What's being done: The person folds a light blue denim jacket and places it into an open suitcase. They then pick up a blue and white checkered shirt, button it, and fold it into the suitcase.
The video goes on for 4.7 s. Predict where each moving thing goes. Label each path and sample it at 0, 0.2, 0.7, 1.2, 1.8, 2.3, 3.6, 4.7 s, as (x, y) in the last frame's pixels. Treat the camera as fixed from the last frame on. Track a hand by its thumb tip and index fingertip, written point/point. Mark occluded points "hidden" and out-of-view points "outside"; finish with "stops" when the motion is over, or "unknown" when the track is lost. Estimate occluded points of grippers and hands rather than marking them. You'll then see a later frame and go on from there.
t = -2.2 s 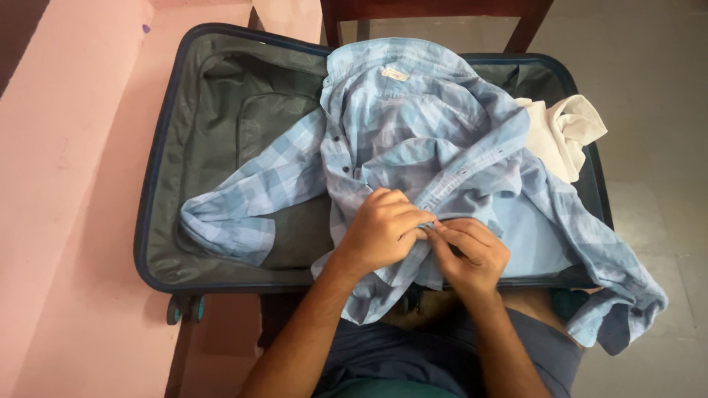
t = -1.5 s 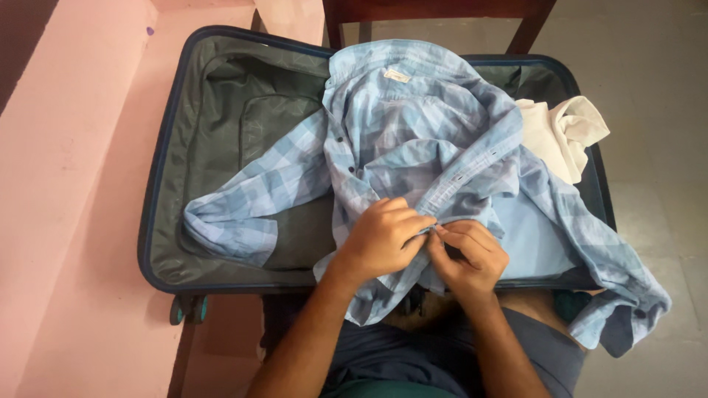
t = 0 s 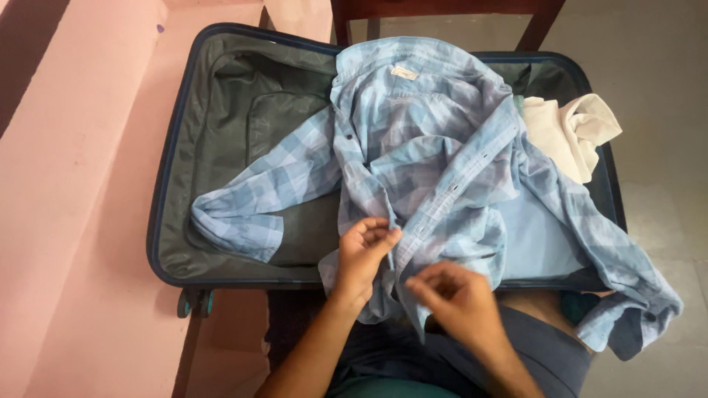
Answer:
left hand: (397, 232)/(391, 221) (395, 231)/(398, 224) (404, 230)/(404, 228) (400, 228)/(401, 225) (402, 230)/(403, 228) (403, 231)/(404, 230) (410, 238)/(429, 226) (418, 239)/(420, 233)
right hand: (413, 284)/(416, 282) (428, 245)/(433, 246) (429, 227)/(435, 226) (426, 223)/(435, 219) (414, 234)/(418, 227) (414, 234)/(415, 228) (415, 241)/(423, 230) (420, 240)/(428, 242)

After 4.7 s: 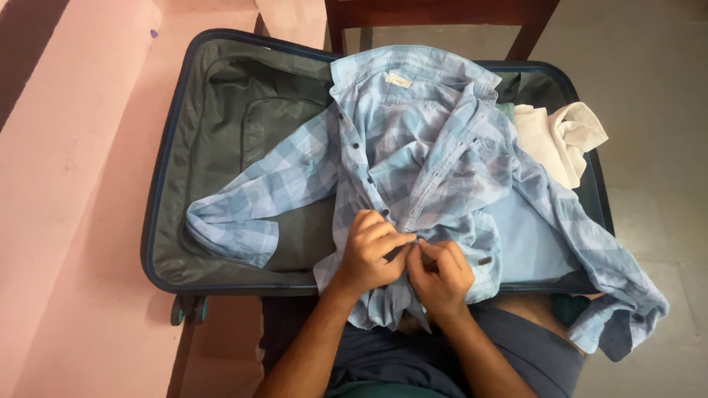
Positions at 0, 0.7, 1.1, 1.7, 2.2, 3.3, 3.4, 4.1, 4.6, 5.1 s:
left hand: (412, 243)/(413, 237) (391, 237)/(391, 219) (388, 218)/(382, 215) (374, 212)/(373, 207) (383, 214)/(383, 206) (391, 204)/(389, 196) (391, 204)/(388, 197) (388, 203)/(375, 211) (385, 208)/(381, 213) (389, 208)/(386, 210)
right hand: (414, 244)/(422, 245) (409, 248)/(418, 247) (391, 261)/(396, 255) (398, 211)/(424, 219) (413, 208)/(417, 205) (404, 204)/(410, 201) (402, 205)/(408, 203) (399, 207)/(402, 203) (395, 208)/(406, 202) (397, 209)/(409, 205)

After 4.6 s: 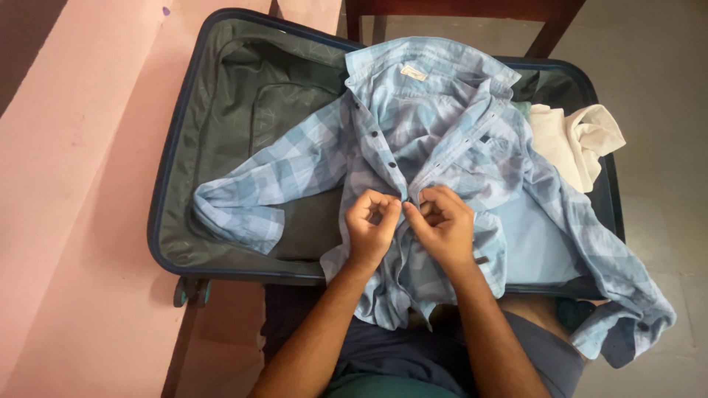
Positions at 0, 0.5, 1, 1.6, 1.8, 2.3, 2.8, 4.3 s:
left hand: (397, 203)/(393, 208) (401, 204)/(398, 205) (401, 202)/(395, 198) (418, 216)/(428, 197) (410, 208)/(418, 194) (401, 196)/(387, 188) (393, 195)/(379, 198) (402, 201)/(382, 205)

